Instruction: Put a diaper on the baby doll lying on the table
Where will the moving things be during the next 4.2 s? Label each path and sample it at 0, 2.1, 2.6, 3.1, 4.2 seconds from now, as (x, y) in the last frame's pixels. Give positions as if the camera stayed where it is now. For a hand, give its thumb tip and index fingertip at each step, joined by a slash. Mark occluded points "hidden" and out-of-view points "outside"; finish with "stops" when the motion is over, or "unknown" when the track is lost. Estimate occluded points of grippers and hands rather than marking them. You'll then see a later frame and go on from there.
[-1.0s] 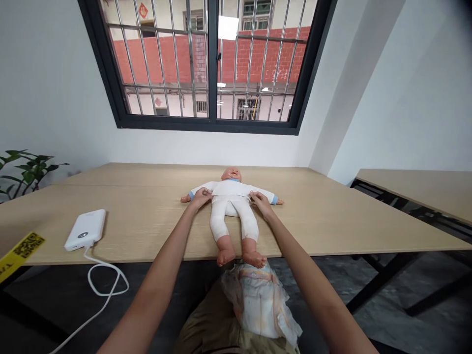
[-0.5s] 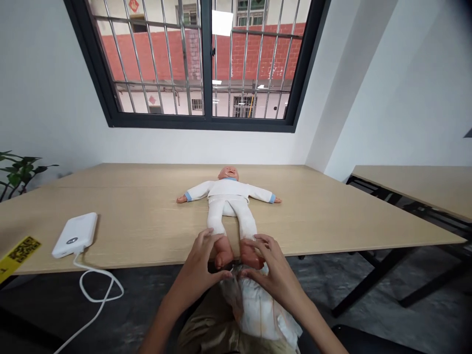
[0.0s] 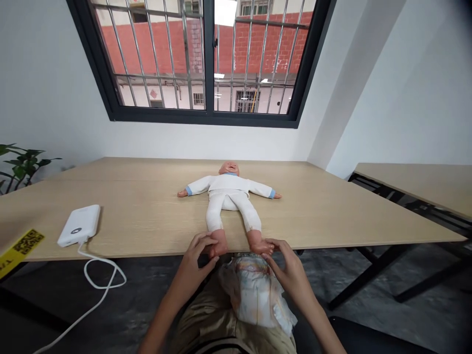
white disposable diaper: (257, 292) (265, 319) (265, 313) (268, 302) (248, 259)
left hand: (215, 255)/(218, 244) (255, 321)/(256, 300) (237, 283)/(231, 273) (255, 311)/(263, 283) (221, 216)/(220, 224)
right hand: (265, 254)/(265, 244) outside/(258, 333) unknown

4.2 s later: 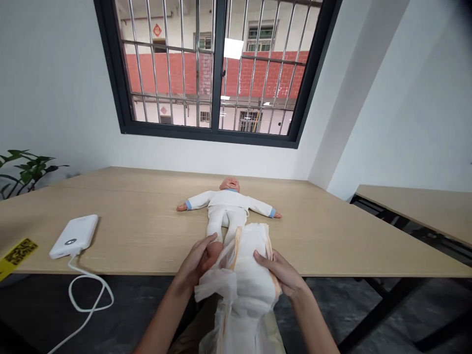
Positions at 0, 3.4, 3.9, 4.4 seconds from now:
white disposable diaper: (245, 285) (224, 235) (227, 239) (227, 239)
left hand: (219, 235)/(217, 244) (223, 220)/(234, 225) unknown
right hand: (254, 253)/(246, 248) (246, 216)/(239, 224) (254, 211)/(246, 217) (260, 214)/(260, 218)

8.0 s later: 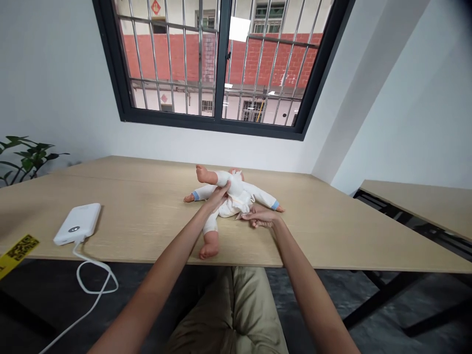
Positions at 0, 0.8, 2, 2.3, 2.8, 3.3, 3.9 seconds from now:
left hand: (232, 180)/(237, 177) (244, 208)/(252, 195) (247, 212)/(255, 201) (248, 213)/(256, 201) (252, 218)/(259, 202) (253, 222)/(261, 204) (240, 201)/(244, 197)
right hand: (242, 220)/(243, 218) (264, 193)/(264, 189) (262, 195)/(263, 190) (264, 193)/(264, 193) (269, 192)/(269, 193) (243, 191)/(243, 193) (244, 197)/(246, 191)

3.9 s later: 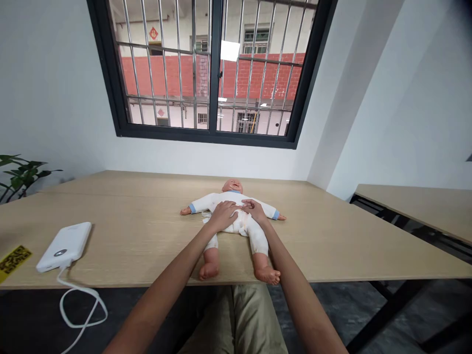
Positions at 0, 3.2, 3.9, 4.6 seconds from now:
left hand: (237, 212)/(240, 209) (226, 202)/(230, 203) (203, 223)/(204, 219) (206, 220)/(204, 214)
right hand: (240, 208)/(243, 202) (274, 190)/(264, 197) (219, 210)/(219, 207) (222, 212)/(218, 207)

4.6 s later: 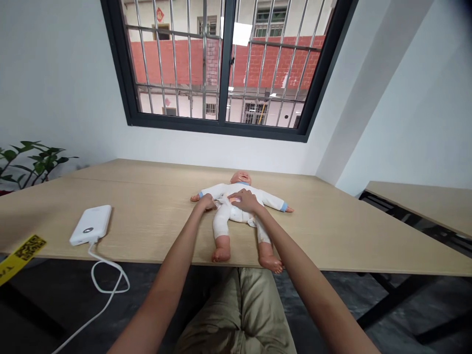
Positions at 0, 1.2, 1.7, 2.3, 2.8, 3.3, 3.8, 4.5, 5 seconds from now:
left hand: (216, 209)/(215, 203) (231, 191)/(228, 187) (235, 198)/(234, 194) (234, 200)/(236, 198) (232, 199)/(238, 199) (233, 199)/(238, 200) (236, 199)/(237, 198) stops
right hand: (232, 202)/(228, 197) (230, 193)/(236, 197) (234, 192)/(239, 197) (236, 195)/(238, 191) (238, 192)/(240, 189) unknown

